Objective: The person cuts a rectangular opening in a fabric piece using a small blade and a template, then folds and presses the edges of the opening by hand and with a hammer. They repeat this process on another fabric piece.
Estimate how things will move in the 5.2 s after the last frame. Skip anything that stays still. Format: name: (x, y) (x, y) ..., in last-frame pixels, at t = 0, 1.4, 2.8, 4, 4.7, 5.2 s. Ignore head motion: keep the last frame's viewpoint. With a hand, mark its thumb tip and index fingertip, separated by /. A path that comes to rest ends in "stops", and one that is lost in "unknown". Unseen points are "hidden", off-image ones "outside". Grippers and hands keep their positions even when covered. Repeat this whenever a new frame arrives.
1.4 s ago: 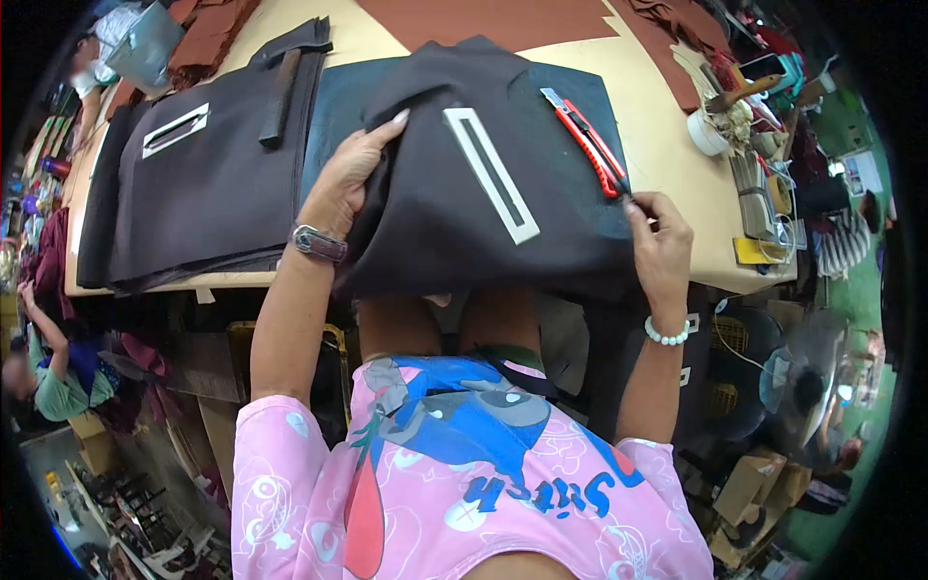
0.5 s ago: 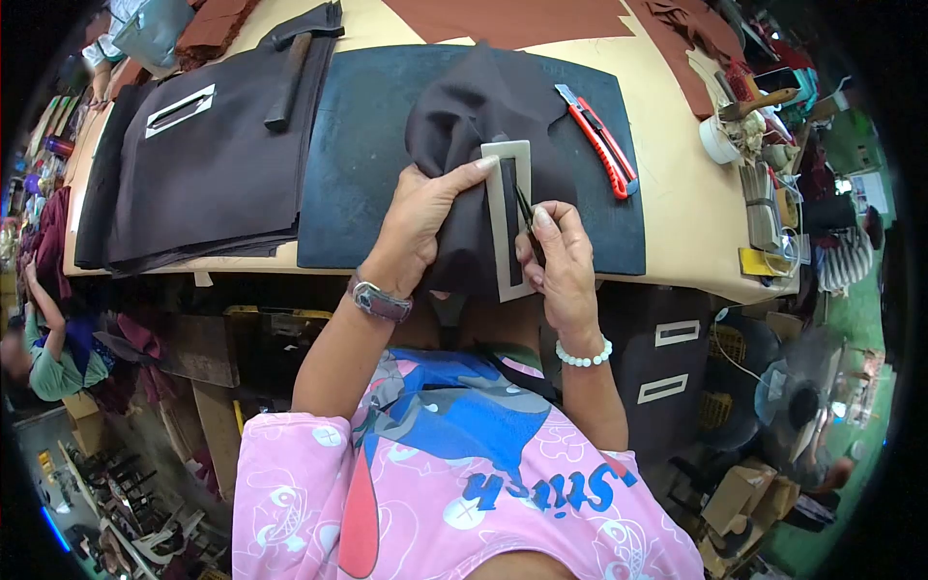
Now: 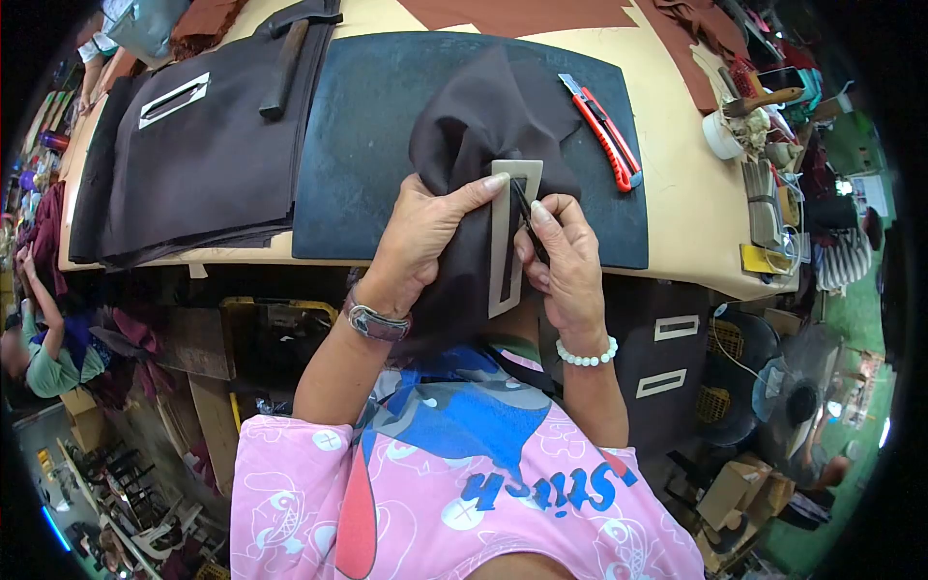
dark fabric piece with white rectangular frame: (486, 203) (498, 203) (470, 222) (349, 181) (446, 183) (443, 188)
black thread snips: (529, 220) (530, 241) (602, 264) (605, 213) (513, 219) (510, 214)
left hand: (498, 177)/(492, 173) (496, 194)/(500, 183) (403, 157)/(387, 135) (387, 128)/(368, 133) (473, 171)/(478, 170) (476, 182)/(481, 185)
right hand: (537, 205)/(536, 214) (536, 243)/(538, 243) (563, 279)/(558, 255) (604, 192)/(579, 172) (522, 205)/(514, 208) (517, 207)/(516, 210)

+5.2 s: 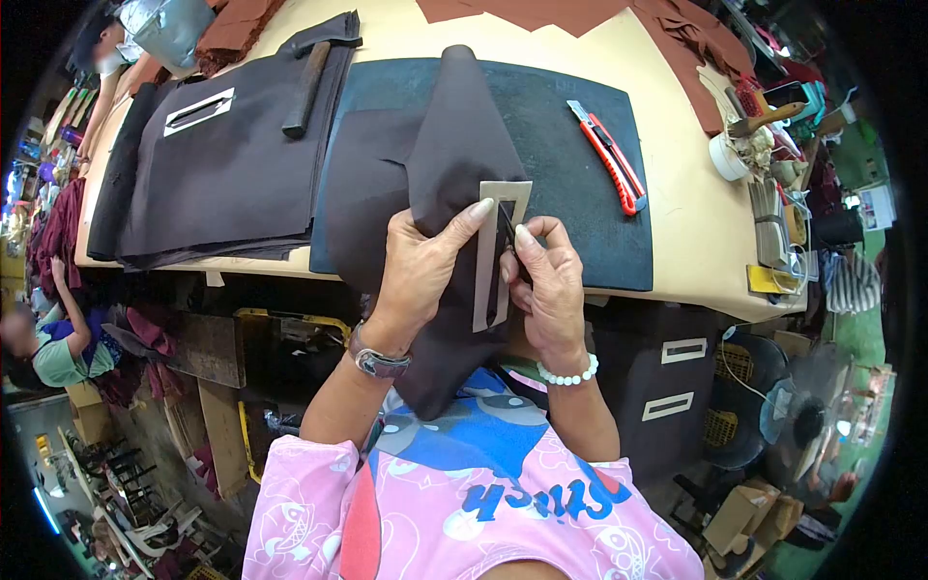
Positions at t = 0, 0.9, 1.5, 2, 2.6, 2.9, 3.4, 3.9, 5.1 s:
dark fabric piece with white rectangular frame: (452, 210) (431, 207) (430, 208) (439, 210) (451, 199) (442, 197) (425, 199) (424, 222) (433, 251)
black thread snips: (512, 235) (503, 249) (498, 250) (511, 251) (591, 247) (622, 246) stops
left hand: (483, 206)/(489, 208) (477, 214)/(478, 207) (464, 208)/(478, 229) (482, 214)/(489, 220) (482, 205)/(485, 195) (479, 209)/(483, 198) (446, 196)/(446, 179) (327, 190)/(323, 178) (453, 225)/(460, 217)
right hand: (522, 229)/(522, 233) (526, 242)/(513, 250) (517, 241)/(510, 249) (525, 246)/(525, 252) (559, 231)/(568, 206) (506, 217)/(506, 208) (491, 176)/(498, 166) (546, 235)/(548, 187) (536, 229)/(543, 196)

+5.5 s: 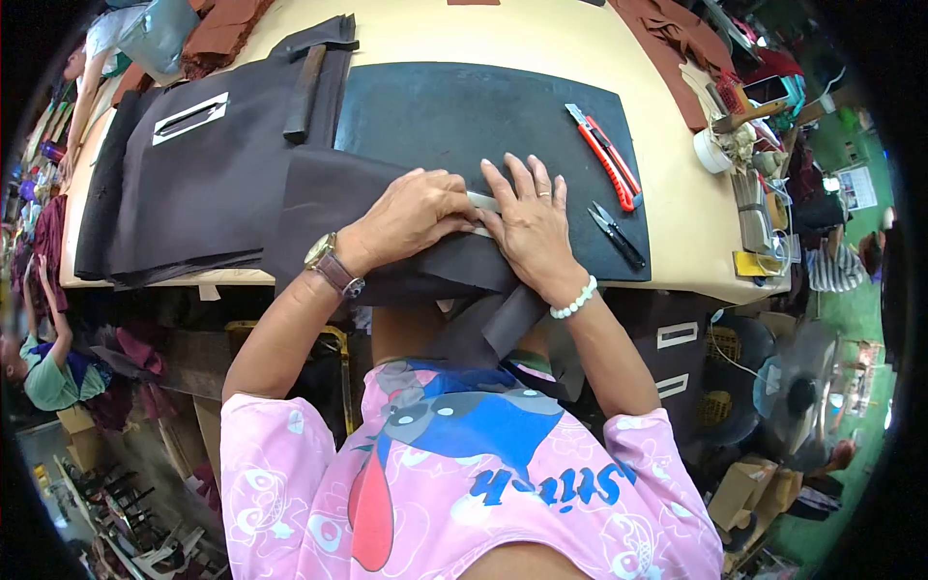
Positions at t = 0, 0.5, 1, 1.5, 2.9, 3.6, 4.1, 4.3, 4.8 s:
dark fabric piece with white rectangular frame: (442, 261) (414, 256) (422, 257) (441, 94) (489, 165) (467, 175) (448, 172) (446, 174) (457, 177)
left hand: (465, 228)/(466, 218) (426, 216)/(413, 191) (413, 223)/(397, 207) (478, 168)/(470, 132) (501, 232)/(501, 221) (431, 244)/(423, 234) (424, 247)/(406, 232) (422, 252)/(402, 234) (421, 247)/(399, 222)
right hand: (485, 217)/(494, 169) (440, 208)/(446, 157) (402, 191)/(408, 163) (565, 95)/(568, 85) (511, 216)/(516, 181) (495, 220)/(505, 173) (440, 233)/(442, 186) (456, 228)/(464, 180) (498, 112)/(506, 79)

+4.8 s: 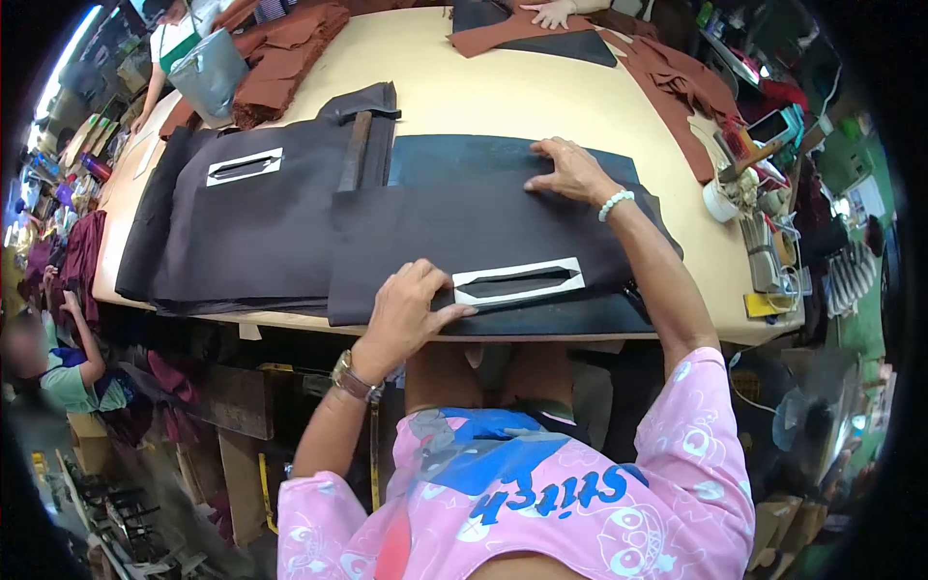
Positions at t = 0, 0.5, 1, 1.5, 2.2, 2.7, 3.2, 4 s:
dark fabric piece with white rectangular frame: (493, 244) (493, 249) (305, 191) (201, 73) (233, 204) (251, 210) (235, 220) (258, 216)
left hand: (463, 305)/(444, 283) (476, 208)/(466, 194) (227, 163)/(229, 152) (126, 56)/(126, 34) (169, 259)/(169, 231) (187, 285)/(185, 263) (268, 155)/(248, 146) (286, 147)/(262, 143)
right hand: (527, 183)/(533, 152) (542, 191)/(546, 184) (473, 73)/(487, 77) outside (351, 243)/(335, 195) (330, 196)/(352, 166) (302, 174)/(274, 131) (353, 153)/(375, 132)

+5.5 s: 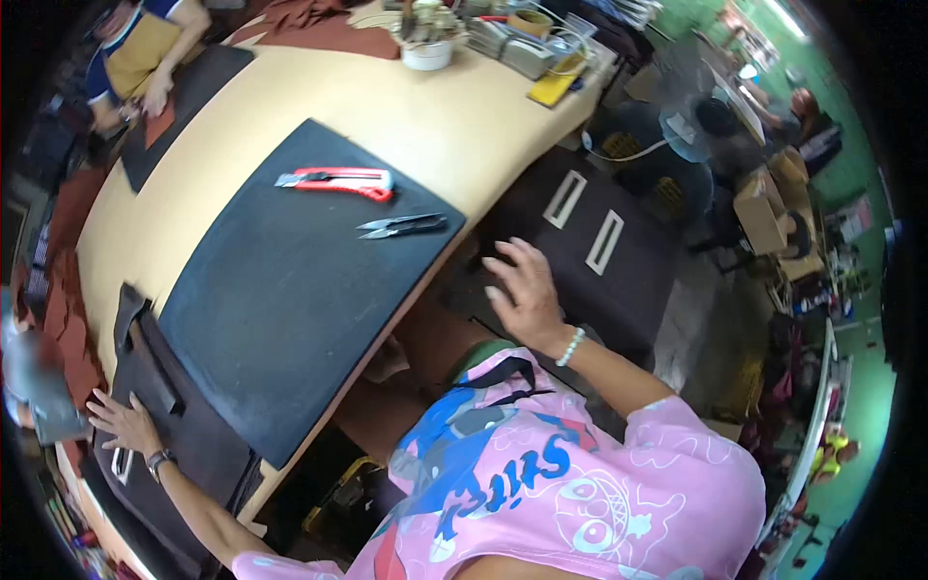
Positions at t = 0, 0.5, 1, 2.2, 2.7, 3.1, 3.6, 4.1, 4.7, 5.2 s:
dark fabric piece with white rectangular frame: (609, 264) (612, 255) (610, 259) (608, 255) (586, 243) (322, 335) (243, 348) (280, 335) (293, 315) (278, 312)
black thread snips: (405, 225) (405, 225) (405, 225) (405, 225) (405, 225) (405, 225) (405, 225) (428, 190) (408, 222) (386, 232)
left hand: (123, 389)/(95, 386) (713, 441)/(688, 436) (720, 372)/(717, 395) (569, 223)/(560, 241) (578, 180)/(577, 198) (194, 263)/(193, 256) (288, 301)/(235, 276) (387, 302)/(348, 273) (421, 260)/(369, 231) (307, 301)/(233, 295)
right hand: (494, 292)/(490, 262) (584, 262)/(590, 249) (590, 259)/(594, 246) (623, 216)/(619, 224) (601, 184)/(610, 188) (433, 321)/(435, 303) (345, 289)/(347, 271) (433, 194)/(434, 186) (439, 217)/(428, 206) (373, 192)/(371, 176)

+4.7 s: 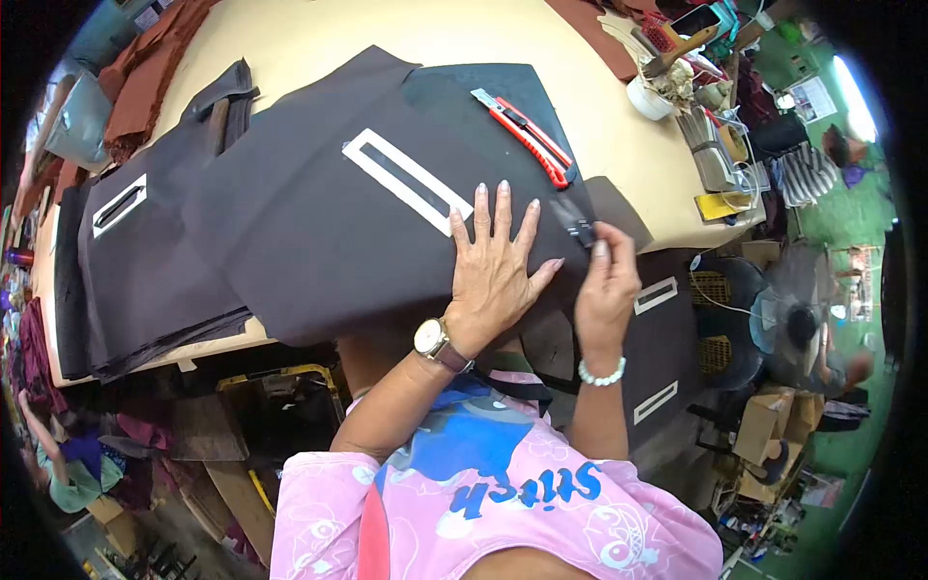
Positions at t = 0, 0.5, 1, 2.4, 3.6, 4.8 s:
dark fabric piece with white rectangular frame: (392, 210) (378, 196) (378, 196) (378, 196) (378, 196) (403, 204)
black thread snips: (576, 225) (550, 216) (550, 216) (550, 216) (550, 216) (425, 186)
red utility knife: (528, 138) (530, 136) (461, 144) (418, 151) (486, 209) (507, 143)
left hand: (556, 261)/(534, 202) (435, 212)/(368, 150) (410, 209)/(348, 145) (409, 203)/(350, 143) (407, 198)/(345, 136) (304, 170)/(317, 174)
right hand: (604, 243)/(600, 227) (568, 176)/(575, 163) (462, 166)/(464, 147) (418, 167)/(411, 138) (505, 228)/(493, 198) (420, 157)/(407, 162)

